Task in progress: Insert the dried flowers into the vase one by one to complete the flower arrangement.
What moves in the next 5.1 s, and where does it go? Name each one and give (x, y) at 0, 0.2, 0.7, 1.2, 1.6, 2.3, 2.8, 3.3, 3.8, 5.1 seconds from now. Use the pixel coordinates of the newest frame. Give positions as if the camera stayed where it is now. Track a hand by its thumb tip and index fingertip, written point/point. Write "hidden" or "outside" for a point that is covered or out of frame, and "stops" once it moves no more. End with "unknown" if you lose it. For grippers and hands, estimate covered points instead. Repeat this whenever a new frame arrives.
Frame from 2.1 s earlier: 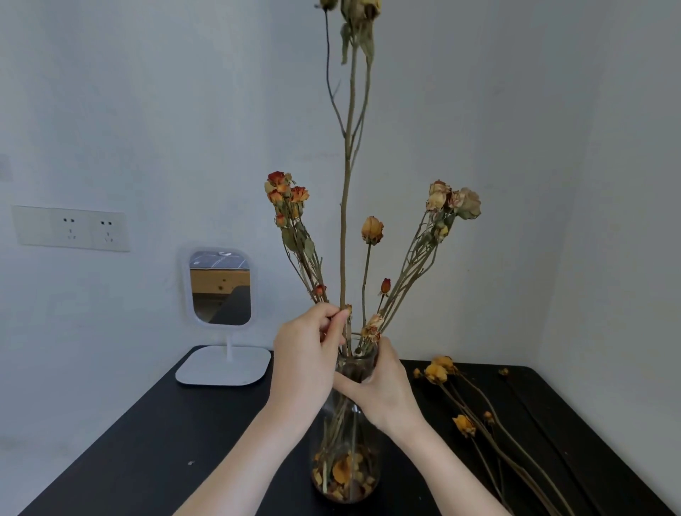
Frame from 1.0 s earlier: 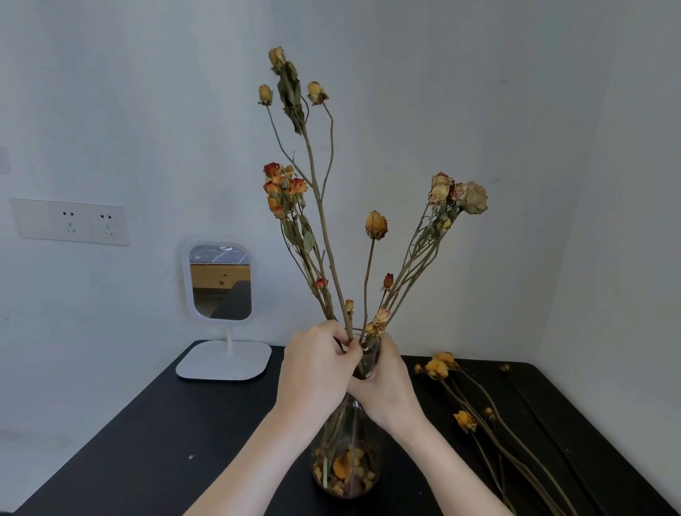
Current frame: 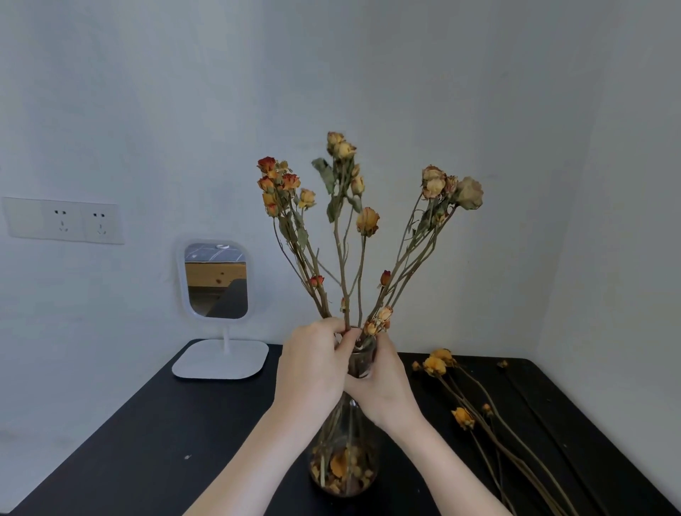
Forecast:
branched leafy stem of pale yellow roses: (344, 282) (341, 296) stops
dried stem with small orange-red bloom: (487, 432) (487, 432) (487, 432) (487, 432) (487, 432) (547, 464) (556, 400) (511, 342) (248, 174) (323, 303)
wavy-stemmed orange rosebud with hanging petal: (502, 423) (502, 423) (502, 423) (502, 423) (573, 466) (612, 444) (635, 410) (565, 379) (510, 368) (490, 371)
left hand: (361, 323)/(359, 332) (348, 335)/(343, 330) (412, 470)/(406, 480) (508, 471)/(491, 475) (510, 442)/(499, 461) (506, 439)/(504, 455) (516, 384)/(527, 397) (465, 393)/(463, 407) (263, 193)/(277, 212) (341, 330)/(339, 328)
right hand: (323, 363)/(347, 332) (321, 364)/(345, 332) (436, 377)/(447, 357) (561, 480)/(565, 476) (533, 468)/(539, 473) (556, 434)/(558, 442) (584, 396)/(577, 401) (531, 363)/(524, 365) (485, 355)/(482, 350) (469, 358)/(468, 358)

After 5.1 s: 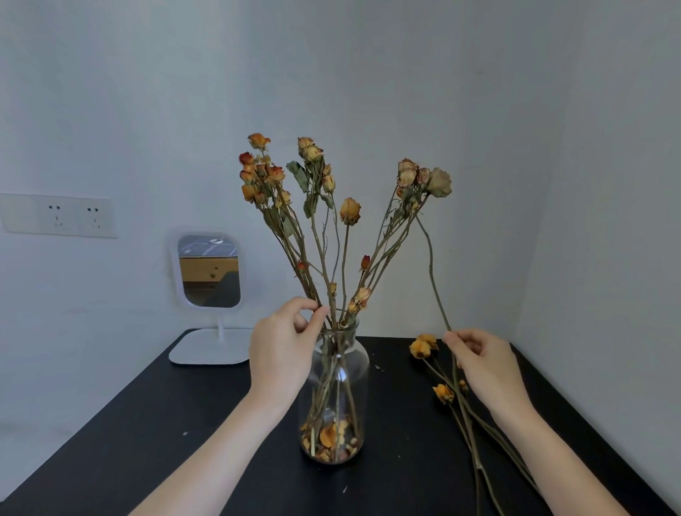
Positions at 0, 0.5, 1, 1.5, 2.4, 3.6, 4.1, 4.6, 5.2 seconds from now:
wavy-stemmed orange rosebud with hanging petal: (449, 331) (444, 333) (479, 235) (513, 193) (497, 190) (406, 180) (383, 197) (357, 259) (356, 262)
left hand: (327, 307)/(325, 306) (328, 325)/(314, 326) (361, 343)/(321, 314) (347, 351)/(327, 317) (358, 347)/(321, 303) (344, 344)/(329, 308) (344, 346)/(329, 308) (342, 345)/(329, 307) (341, 345)/(308, 304)
right hand: (444, 332)/(443, 331) (438, 334)/(438, 334) (454, 281)/(443, 284) (455, 259)/(441, 264) (436, 269)/(424, 274) (355, 269)/(353, 277) (350, 274)/(349, 278) (346, 245)/(348, 248) (377, 286)/(374, 285)

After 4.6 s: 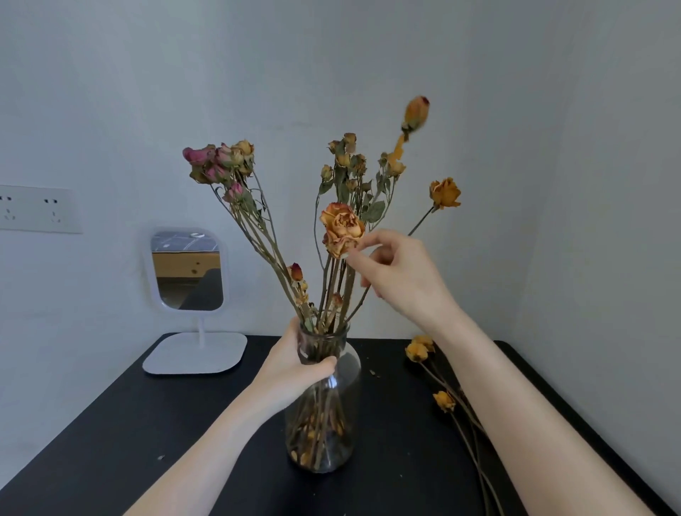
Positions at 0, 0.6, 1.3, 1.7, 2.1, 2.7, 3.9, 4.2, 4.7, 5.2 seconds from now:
short-stemmed golden orange rose: (472, 460) (472, 460) (472, 460) (507, 499) (500, 491) (494, 419) (312, 324) (320, 342) (325, 339) (328, 336)
medium-stemmed yellow rose: (460, 401) (460, 401) (460, 401) (491, 426) (513, 401) (533, 342) (455, 312) (448, 312) (443, 311) (442, 312)
left hand: (338, 356)/(323, 313) (338, 358)/(300, 310) (474, 436)/(456, 443) (478, 441)/(465, 442) (474, 430)/(467, 442) (470, 364)/(478, 368) (307, 290)/(309, 288) (321, 307)/(321, 303) (321, 322)/(304, 316) (330, 285)/(325, 282)
right hand: (345, 246)/(347, 249) (380, 292)/(376, 291) (494, 445)/(502, 438) (492, 433)/(495, 437) (509, 405)/(510, 413) (529, 355)/(524, 360) (457, 332)/(451, 338) (450, 334)/(450, 340) (445, 335)/(445, 341) (444, 337)/(444, 343)

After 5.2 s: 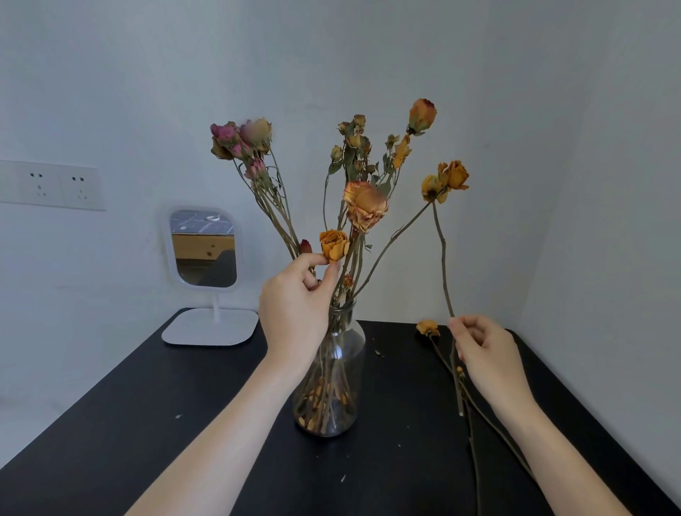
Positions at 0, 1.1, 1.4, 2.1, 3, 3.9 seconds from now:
clear glass vase: (330, 372) (337, 370) (341, 373) (341, 374) (342, 375) (346, 375)
short-stemmed golden orange rose: (335, 309) (340, 323) stops
medium-stemmed yellow rose: (447, 293) (448, 184) (386, 223) (371, 260) (354, 296) (356, 301)
left hand: (338, 261)/(334, 259) (360, 319)/(339, 293) (361, 324)/(342, 294) (362, 324)/(338, 293) (362, 327)/(344, 296) (484, 439)/(460, 435)
right hand: (448, 317)/(447, 322) (382, 252)/(376, 257) (353, 285)/(353, 283) (354, 254)/(358, 257) (343, 266)/(349, 269) (499, 417)/(507, 418)

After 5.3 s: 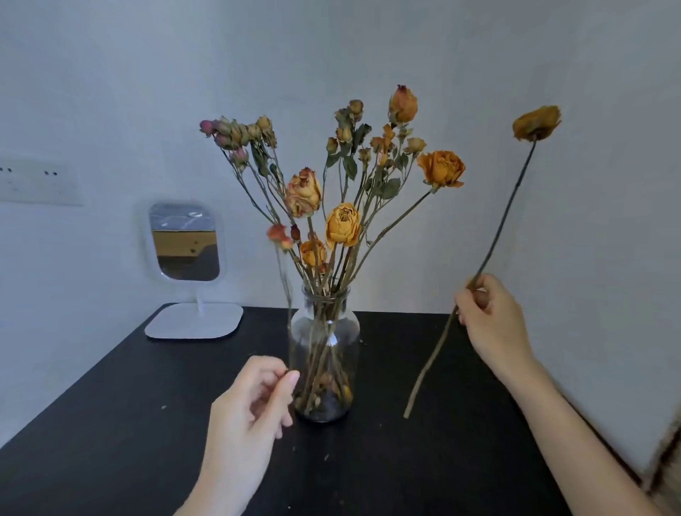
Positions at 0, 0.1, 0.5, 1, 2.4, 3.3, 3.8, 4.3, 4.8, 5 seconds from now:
thin stem with small red buds: (288, 340) (253, 316) (250, 220) (319, 260) (344, 279) (323, 293) stops
long-stemmed mustard yellow rose: (484, 264) (474, 264) (461, 260) (452, 267) (447, 272) (553, 140) (499, 128) (415, 175) (379, 226) (382, 221)
left hand: (297, 379)/(294, 386) (277, 349)/(279, 356) (289, 252)/(291, 255) (330, 270)/(328, 267) (350, 268)/(343, 263) (339, 308)/(320, 283) (335, 313)/(323, 286) (333, 314)/(321, 285) (333, 316)/(325, 290) (332, 316)/(324, 291)
right hand: (455, 287)/(455, 295) (444, 287)/(444, 294) (433, 285)/(433, 292) (425, 293)/(426, 297) (421, 293)/(423, 298) (450, 203)/(443, 210) (401, 212)/(395, 214) (364, 224)/(365, 232) (337, 266)/(344, 274) (357, 220)/(358, 226)

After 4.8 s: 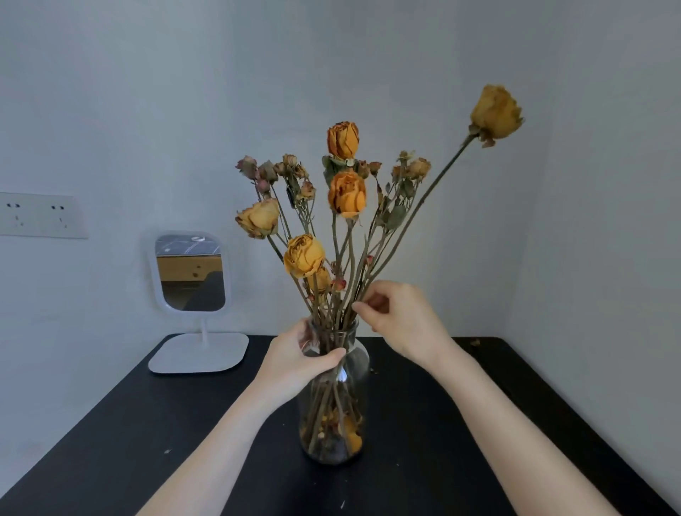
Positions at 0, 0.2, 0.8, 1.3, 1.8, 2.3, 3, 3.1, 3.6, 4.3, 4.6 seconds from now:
clear glass vase: (333, 396) (333, 395) (333, 396) (334, 395) (339, 396) (339, 395) (332, 396) (330, 397) (329, 394) (320, 401) (320, 402)
long-stemmed mustard yellow rose: (389, 255) (393, 251) (367, 284) (354, 290) stops
thin dark stem with tiny bud: hidden hidden hidden hidden (541, 440) (530, 436) (470, 312) (482, 288) (530, 206) (527, 201) (523, 176)
left hand: (346, 352)/(337, 324) (345, 351)/(336, 324) (345, 351)/(334, 321) (342, 352)/(330, 321) (340, 351)/(332, 325) (339, 351)/(328, 320) (337, 354)/(329, 326) (333, 355)/(329, 324) (351, 346)/(318, 314) (344, 350)/(312, 312) (337, 353)/(312, 315)
right hand: (350, 300)/(357, 308) (370, 254)/(371, 260) (366, 264)/(368, 275) (432, 310)/(434, 310) (527, 440)/(556, 450) (529, 429)/(540, 439) (459, 318)/(453, 321) (457, 308)/(453, 313) (460, 261)/(455, 270) (465, 233)/(457, 241) (442, 232)/(433, 239)

